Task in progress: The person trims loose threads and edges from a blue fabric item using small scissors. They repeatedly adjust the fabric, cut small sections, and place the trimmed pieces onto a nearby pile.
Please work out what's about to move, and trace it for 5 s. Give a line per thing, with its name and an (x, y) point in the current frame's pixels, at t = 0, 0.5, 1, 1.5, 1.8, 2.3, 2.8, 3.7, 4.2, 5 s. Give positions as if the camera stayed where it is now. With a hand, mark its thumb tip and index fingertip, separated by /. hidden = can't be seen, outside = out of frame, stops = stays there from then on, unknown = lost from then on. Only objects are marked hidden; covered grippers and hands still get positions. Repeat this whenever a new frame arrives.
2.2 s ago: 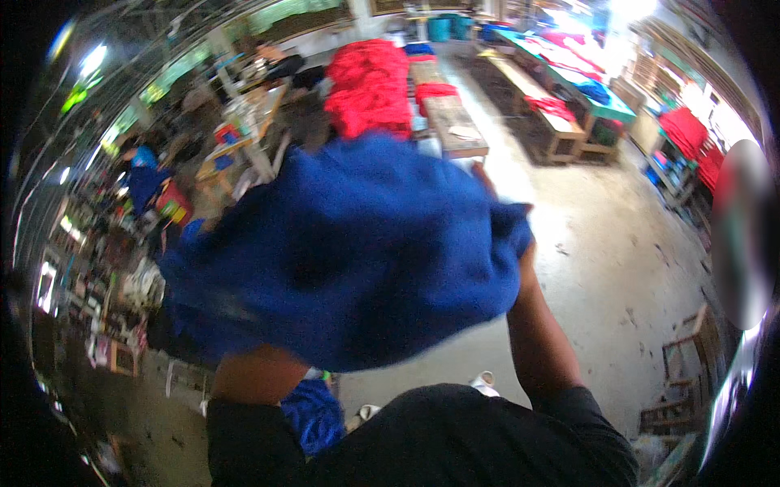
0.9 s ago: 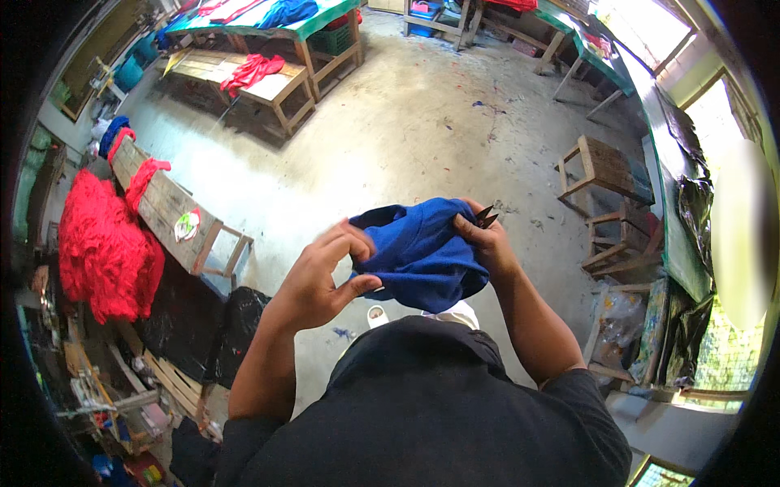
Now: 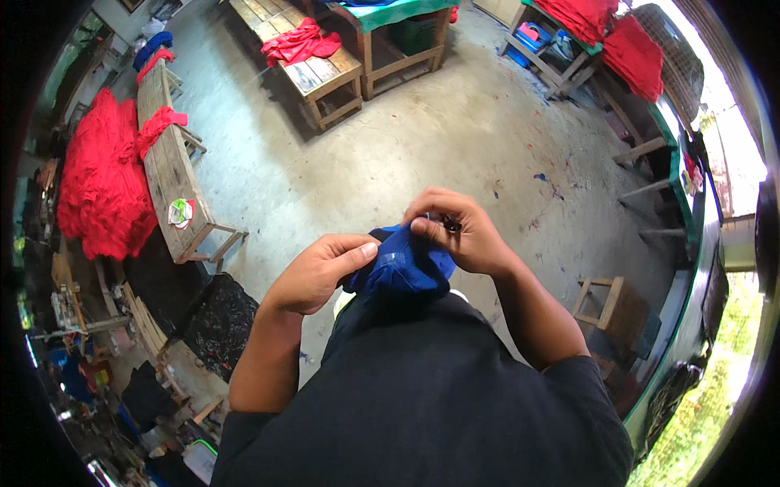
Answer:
blue T-shirt: (400, 262) (341, 152) (398, 93) (431, 49) (443, 44) (439, 52) (451, 36) (457, 30) (457, 18) (468, 13)
small black thread snips: (450, 224) (389, 137) (438, 42) (448, 51) (453, 20) (421, 22) (437, 0) (451, 9) (479, 11) (489, 8)
left hand: (374, 246)/(392, 255) (330, 153)/(346, 171) (368, 86)/(379, 95) (389, 44)/(394, 54) (417, 36)/(418, 39) (472, 55)/(437, 51) (482, 46)/(441, 37) (465, 28)/(457, 36) (470, 19)/(456, 21) (486, 20)/(474, 16)
right hand: (413, 230)/(409, 225) (357, 162)/(356, 146) (426, 61)/(428, 57) (453, 69)/(448, 77) (436, 29)/(431, 35) (426, 37)/(426, 49) (435, 13)/(438, 27) (447, 16)/(430, 19) (471, 2)/(484, 23) outside/(493, 23)

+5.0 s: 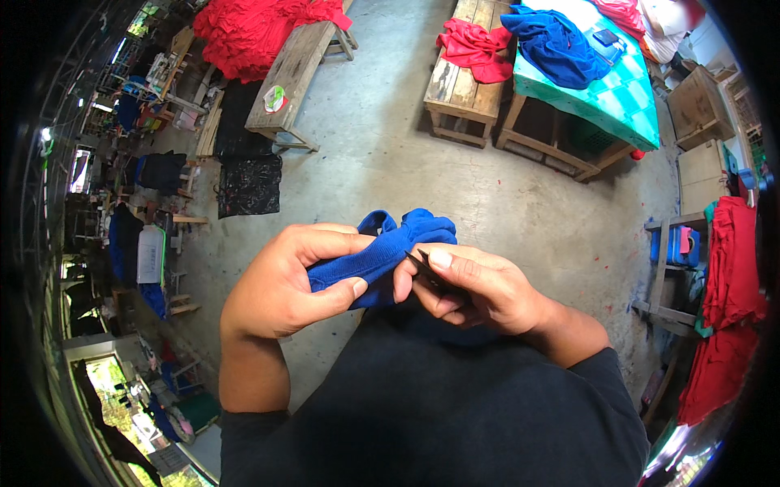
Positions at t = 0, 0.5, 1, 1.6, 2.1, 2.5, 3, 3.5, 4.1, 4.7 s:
blue T-shirt: (380, 253) (394, 264) (397, 263) (397, 266) (390, 270) stops
small black thread snips: (431, 272) (431, 281) (442, 280) (441, 280) (445, 295) (433, 290) (430, 290) (422, 278) (423, 280) (447, 281)
left hand: (361, 292)/(390, 261) (361, 301)/(390, 269) (364, 298)/(392, 266) (364, 299)/(394, 266) (379, 293)/(397, 272) (384, 305)/(410, 283) (386, 308)/(408, 291) (390, 299)/(412, 277) (386, 302)/(401, 297) (376, 302)/(397, 267)
right hand: (438, 249)/(401, 294) (437, 266)/(418, 315) (443, 260)/(414, 306) (443, 259)/(412, 303) (445, 269)/(412, 311) (443, 276)/(406, 317) (439, 275)/(404, 316) (432, 272)/(418, 316) (434, 269)/(404, 309) (449, 254)/(420, 308)

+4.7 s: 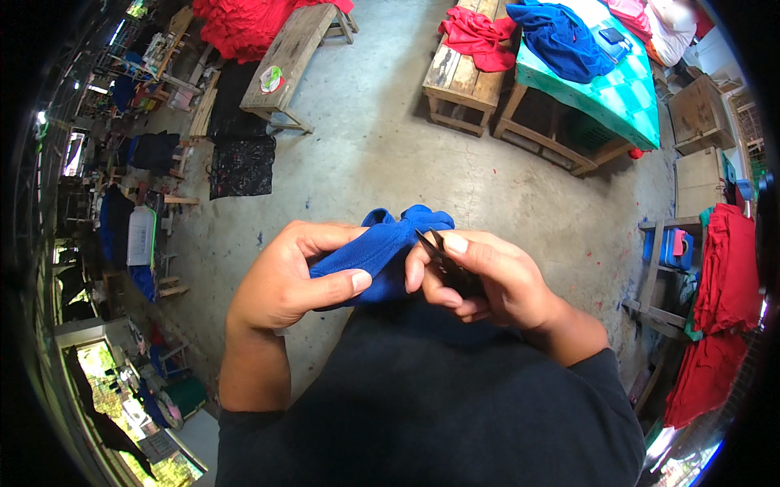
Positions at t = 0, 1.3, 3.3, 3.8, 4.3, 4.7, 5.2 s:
blue T-shirt: (380, 250) (380, 249) (247, 351) (238, 358) (249, 361) (279, 352) (272, 352)
small black thread snips: (446, 261) (466, 254) (279, 325) (261, 335) (298, 366) (314, 376) (287, 370)
left hand: (369, 281)/(391, 245) (374, 286)/(397, 244) (245, 371)/(252, 347) (225, 364)/(223, 354) (250, 417)/(224, 384) (277, 385)/(271, 378) (259, 364)/(263, 368)
right hand: (449, 230)/(416, 289) (416, 250)/(419, 235) (272, 317)/(261, 321) (251, 358)/(242, 341) (282, 368)/(282, 374) (300, 392)/(306, 387) (282, 371)/(305, 387)

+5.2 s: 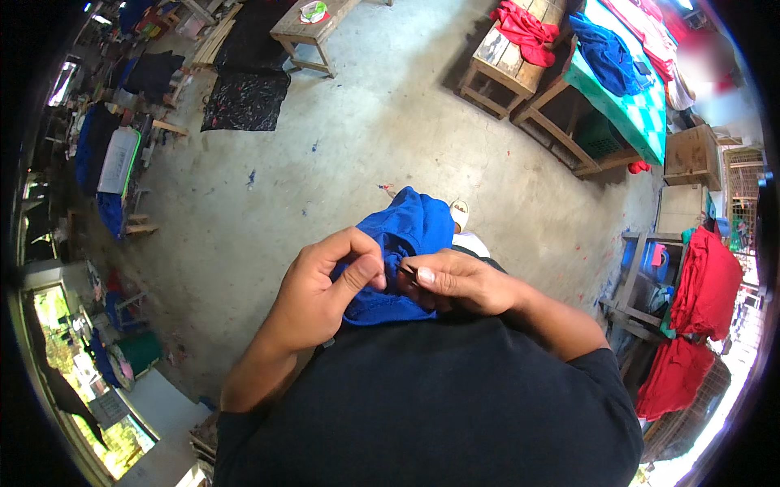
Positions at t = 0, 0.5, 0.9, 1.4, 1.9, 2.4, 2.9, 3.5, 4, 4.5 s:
blue T-shirt: (400, 243) (380, 249) (379, 249) (400, 258) (405, 259) (406, 261) (408, 254) (401, 259) (392, 262) (394, 256)
small black thread snips: (412, 274) (392, 289) (438, 258) (488, 309) (487, 307) (487, 311) (490, 287) (426, 319) (431, 321) (408, 314)
left hand: (383, 260)/(375, 271) (346, 234)/(350, 247) (346, 296)/(325, 265) (342, 307)/(332, 295) (335, 383)/(307, 356) (345, 370)/(326, 352) (368, 295)/(370, 285) (356, 333)/(341, 337) (344, 365)/(302, 352) (321, 416)/(279, 381)
right hand: (418, 270)/(426, 302) (397, 289)/(415, 301) (411, 293)/(411, 274) (467, 328)/(445, 317) (457, 334)/(442, 323) (460, 335)/(453, 324) (463, 318)/(478, 307) (427, 335)/(424, 313) (428, 340)/(426, 318) (409, 331)/(420, 312)

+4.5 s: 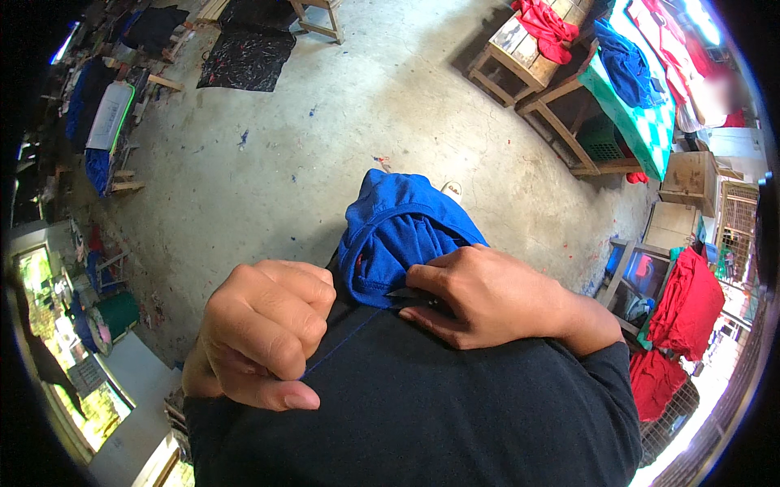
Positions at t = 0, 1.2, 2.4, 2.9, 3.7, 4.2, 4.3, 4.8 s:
blue T-shirt: (405, 234) (401, 206) (419, 160) (437, 149) (435, 157) (425, 168) (423, 169) (422, 174)
small black thread snips: (414, 298) (449, 198) hidden (470, 179) (471, 180) (458, 190) stops
left hand: (329, 418)/(275, 373) (390, 256)/(391, 222) (400, 182)/(411, 173) (428, 199)/(447, 170) (426, 211)/(444, 182) (412, 224)/(430, 192) (411, 223)/(426, 194) (414, 225)/(416, 195)
right hand: (414, 317)/(426, 297) (439, 227)/(419, 215) (488, 155)/(458, 154) (470, 189)/(453, 196) (472, 188)/(455, 204) (461, 198)/(451, 217) (459, 197)/(447, 215) (456, 202)/(459, 216)

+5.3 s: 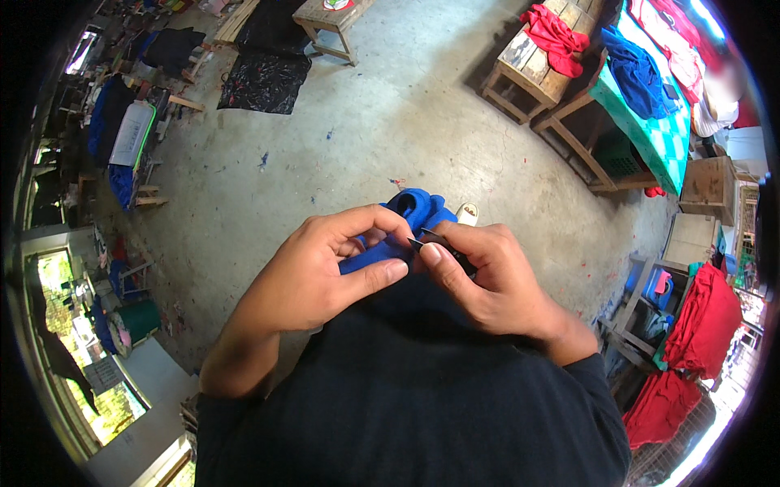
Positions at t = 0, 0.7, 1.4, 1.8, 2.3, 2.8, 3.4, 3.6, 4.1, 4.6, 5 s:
blue T-shirt: (402, 225) (401, 234) (390, 230) (373, 261) (383, 245) (392, 238) (372, 263) (379, 242) (352, 243) (400, 230) (473, 230)
small black thread snips: (434, 243) (444, 230) (442, 232) (442, 214) (441, 207) (391, 269) (501, 153) (518, 134) (501, 143) (459, 167) (529, 165)
left hand: (397, 275)/(403, 244) (399, 208)/(398, 217) (388, 197)/(387, 209) (381, 214)/(387, 219) (380, 236)/(381, 238) (383, 227)/(385, 235) (373, 232)/(373, 234) (345, 269)/(337, 222) (324, 271)/(341, 213) (394, 260)/(383, 235) (457, 252)/(447, 242)
right hand: (425, 251)/(434, 265) (446, 243)/(453, 240) (385, 262)/(385, 239) (388, 245)/(386, 246) (416, 237)/(415, 219) (390, 283)/(403, 276) (400, 222)/(401, 224) (501, 138)/(498, 143) (400, 189)/(378, 174) (430, 220)/(420, 203) (502, 223)/(495, 193)

